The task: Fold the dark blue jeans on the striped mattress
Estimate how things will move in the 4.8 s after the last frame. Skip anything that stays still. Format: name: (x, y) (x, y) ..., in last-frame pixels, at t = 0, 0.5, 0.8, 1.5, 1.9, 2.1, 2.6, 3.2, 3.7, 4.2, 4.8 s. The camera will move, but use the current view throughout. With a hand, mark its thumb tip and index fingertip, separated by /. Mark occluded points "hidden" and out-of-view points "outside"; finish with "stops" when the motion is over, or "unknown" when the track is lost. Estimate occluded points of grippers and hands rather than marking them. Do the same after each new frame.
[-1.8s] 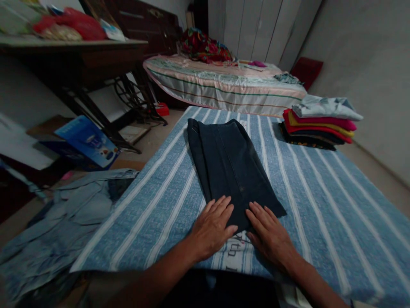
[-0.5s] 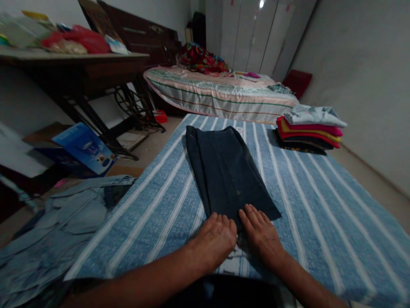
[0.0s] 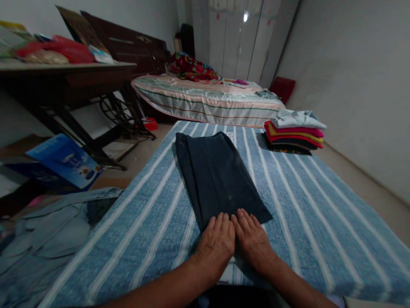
left hand: (228, 239)/(233, 222) (225, 247)/(228, 229) (217, 245)/(229, 229) (237, 172)/(236, 167) (240, 172)/(236, 162) (241, 171)/(236, 160) (238, 172)/(232, 161) (232, 167)/(231, 161) (233, 167)/(231, 160) (234, 171)/(231, 162) (234, 170)/(229, 162)
right hand: (238, 232)/(231, 219) (233, 211)/(233, 197) (226, 203)/(233, 188) unknown

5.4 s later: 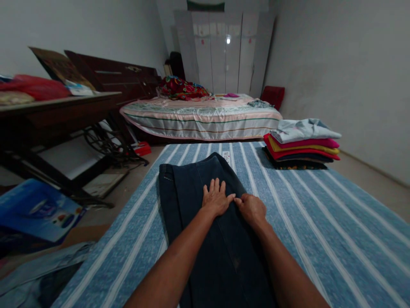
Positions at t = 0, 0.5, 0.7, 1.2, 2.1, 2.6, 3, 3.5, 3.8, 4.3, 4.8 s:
dark blue jeans: (213, 222) (214, 218) (214, 216) (214, 214) (221, 228) (223, 248) (224, 248) (222, 250) (225, 251) (220, 245) (215, 224)
left hand: (234, 192)/(224, 182) (231, 185)/(224, 177) (227, 179)/(221, 177) (224, 180)/(221, 173) (236, 214)/(228, 198) (237, 213)/(228, 198) (238, 213)/(229, 198) (235, 214)/(230, 203) (206, 243)/(206, 232) (214, 225)/(214, 215) (225, 216)/(228, 205)
right hand: (236, 198)/(240, 204) (236, 198)/(240, 204) (236, 198)/(240, 205) (236, 199)/(240, 205) (243, 201)/(246, 210) (252, 220)/(252, 225) (255, 223)/(254, 227) (264, 233)/(261, 236) (265, 233)/(262, 237) (244, 215)/(247, 218) (232, 209)/(231, 213)

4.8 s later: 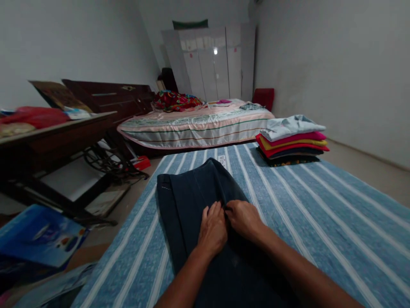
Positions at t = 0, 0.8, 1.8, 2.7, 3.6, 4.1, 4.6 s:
dark blue jeans: (213, 227) (211, 223) (212, 223) (210, 217) (210, 218) (213, 224) (213, 224)
left hand: (224, 219)/(226, 208) (216, 211)/(219, 202) (216, 211)/(219, 202) (211, 214)/(216, 204) (201, 213)/(205, 206) (212, 210)/(216, 202) (211, 211)/(215, 202)
right hand: (229, 210)/(229, 215) (229, 203)/(225, 206) (221, 194)/(225, 191) (214, 218)/(209, 218) (221, 214)/(216, 209) (239, 197)/(242, 188) (239, 199)/(242, 196)

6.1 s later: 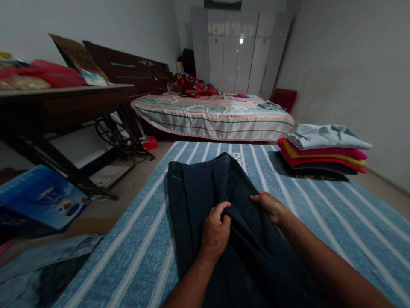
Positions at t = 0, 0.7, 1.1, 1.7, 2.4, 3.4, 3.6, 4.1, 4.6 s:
dark blue jeans: (225, 226) (225, 225) (225, 227) (227, 229) (229, 236) (232, 244) (234, 246) (239, 263) (230, 272)
left hand: (226, 214)/(231, 204) (226, 214)/(232, 205) (227, 213)/(231, 203) (231, 213)/(233, 200) (247, 220)/(238, 195) (253, 214)/(252, 207) (260, 217)/(253, 201) (268, 289)/(262, 260) outside/(262, 287)
right hand: (250, 199)/(244, 198) (240, 213)/(231, 204) (240, 217)/(234, 199) (245, 238)/(236, 213) (283, 264)/(270, 237) (286, 270)/(287, 267) (286, 271)/(289, 268) (299, 285)/(298, 277) (300, 284)/(298, 271)

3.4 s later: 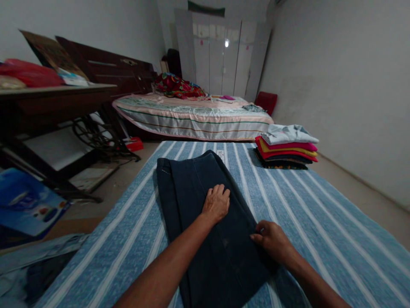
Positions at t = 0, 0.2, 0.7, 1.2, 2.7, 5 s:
dark blue jeans: (211, 219) (213, 220) (216, 234) (202, 245) stops
left hand: (230, 198)/(230, 194) (236, 200)/(232, 189) (237, 246)/(234, 229) (235, 279)/(233, 246) outside unknown
right hand: (253, 236)/(255, 234) (254, 237)/(256, 235) (259, 242)/(261, 239) (262, 244)/(263, 236) outside/(235, 298) outside

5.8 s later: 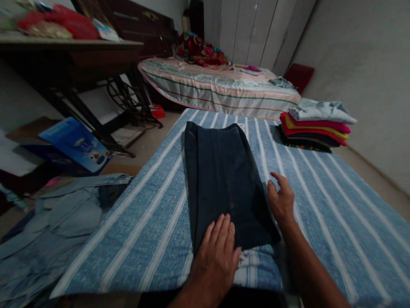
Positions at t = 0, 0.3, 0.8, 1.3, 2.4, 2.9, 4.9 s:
left hand: (236, 247)/(235, 226) (236, 246)/(235, 224) (238, 251)/(235, 225) (239, 240)/(238, 223) (242, 211)/(240, 192) (237, 196)/(237, 189) (224, 157)/(216, 150)
right hand: (256, 187)/(255, 179) (253, 203)/(252, 194) (272, 209)/(268, 202) (296, 212)/(292, 211) (240, 226)/(244, 206) (235, 227)/(241, 206) unknown

